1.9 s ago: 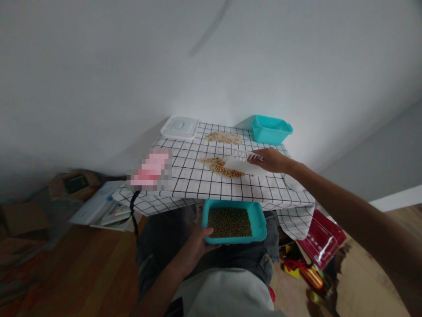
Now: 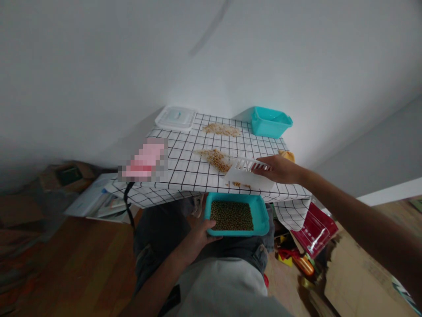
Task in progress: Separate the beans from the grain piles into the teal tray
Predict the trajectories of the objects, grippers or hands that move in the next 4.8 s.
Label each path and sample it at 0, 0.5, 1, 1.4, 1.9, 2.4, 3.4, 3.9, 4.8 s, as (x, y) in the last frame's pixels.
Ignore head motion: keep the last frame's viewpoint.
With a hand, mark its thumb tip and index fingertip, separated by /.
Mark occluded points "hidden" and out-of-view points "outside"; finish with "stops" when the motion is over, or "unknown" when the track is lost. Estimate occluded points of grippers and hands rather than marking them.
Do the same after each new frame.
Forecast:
white slotted plastic scraper: (250, 173) (252, 171) (249, 162) (251, 165) (261, 172) (247, 171) (243, 173) (241, 174) (246, 173)
left hand: (216, 220)/(214, 204) (217, 220)/(211, 202) (213, 219)/(207, 202) (213, 219)/(206, 200) (209, 218)/(214, 207) stops
right hand: (256, 171)/(257, 173) (260, 169)/(260, 171) (255, 161)/(255, 162) (257, 165)/(258, 167) (266, 172)/(267, 174) (256, 170)/(257, 171) (251, 172)/(251, 173) (248, 172)/(252, 174) (254, 172)/(253, 174)

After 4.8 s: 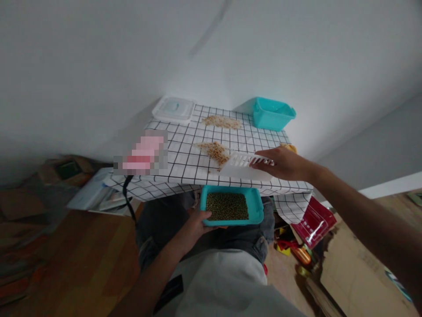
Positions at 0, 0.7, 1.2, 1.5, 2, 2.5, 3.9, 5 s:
shallow teal tray with beans: (231, 206) (225, 207) (214, 207) (209, 209) (218, 208) (218, 206) (223, 207) (225, 207)
white slotted plastic scraper: (248, 166) (229, 152) (222, 127) (201, 129) (214, 141) (245, 157) (243, 143) (231, 152)
left hand: (210, 210)/(216, 199) (202, 213)/(206, 200) (191, 214)/(193, 198) (183, 216)/(186, 201) (194, 212)/(199, 201) (195, 211)/(202, 202) (201, 210)/(206, 201) (202, 211)/(208, 201)
right hand: (256, 165)/(255, 167) (233, 149)/(235, 149) (227, 125)/(226, 123) (210, 127)/(205, 126) (225, 136)/(218, 136) (251, 153)/(251, 150) (249, 139)/(249, 135) (237, 150)/(234, 147)

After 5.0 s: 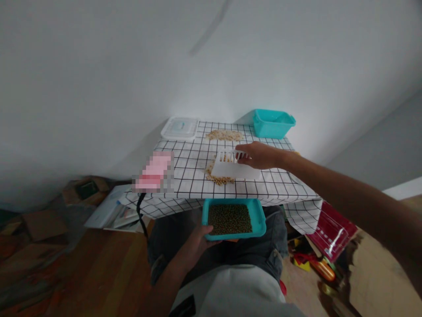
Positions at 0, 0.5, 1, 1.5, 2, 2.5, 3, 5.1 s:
white slotted plastic scraper: (235, 165) (243, 171) (232, 168) (224, 171) (225, 172) (222, 177) (230, 172) (201, 173)
left hand: (212, 224)/(217, 214) (210, 224)/(216, 214) (209, 224)/(215, 216) (207, 225)/(214, 218) (206, 222)/(214, 215) (204, 221)/(212, 214) (203, 224)/(211, 215) unknown
right hand: (241, 162)/(238, 159) (248, 167)/(247, 164) (237, 167)/(234, 162) (231, 168)/(226, 163) (232, 170)/(228, 165) (229, 175)/(226, 170) (240, 172)/(236, 166) (208, 170)/(208, 169)

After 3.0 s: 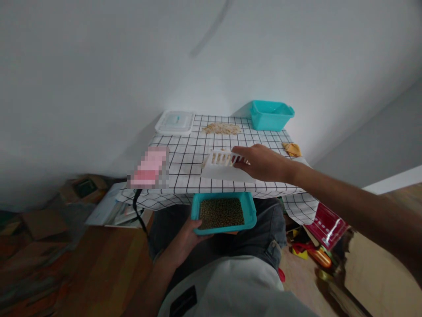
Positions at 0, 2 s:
white slotted plastic scraper: (226, 166) (196, 167)
right hand: (236, 165)/(232, 160) (203, 164)/(204, 163)

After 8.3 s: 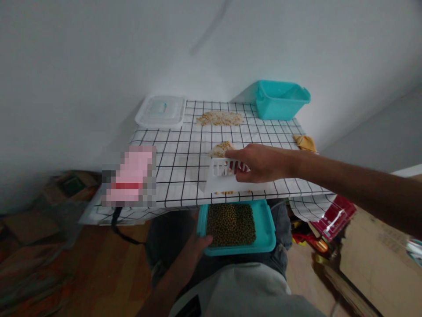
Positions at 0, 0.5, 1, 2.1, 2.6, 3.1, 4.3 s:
shallow teal tray with beans: (235, 226) (237, 226) hidden (244, 231) (252, 230) stops
white slotted plastic scraper: (228, 175) (274, 161) (243, 157) (249, 157) (263, 160) (251, 162) (248, 170)
right hand: (241, 176)/(235, 172) (283, 161)/(278, 154) (250, 155)/(247, 152) (256, 156)/(253, 153) (273, 159)/(271, 155) (260, 162)/(256, 157) (255, 168)/(250, 165)

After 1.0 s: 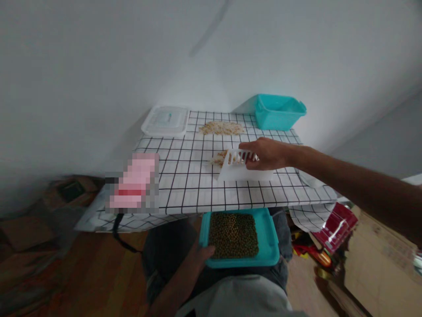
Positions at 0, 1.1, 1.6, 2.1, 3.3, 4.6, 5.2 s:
shallow teal tray with beans: hidden (244, 239) (252, 239) (252, 239) (253, 239) (245, 234) (246, 233)
white slotted plastic scraper: (243, 166) (248, 166) (262, 169) (251, 170) (247, 178) (250, 165) (246, 170)
right hand: (250, 163)/(247, 160) (255, 165)/(252, 161) (272, 168)/(270, 164) (260, 170)/(255, 166) (254, 176)/(249, 173) (257, 164)/(253, 160) (253, 170)/(248, 166)

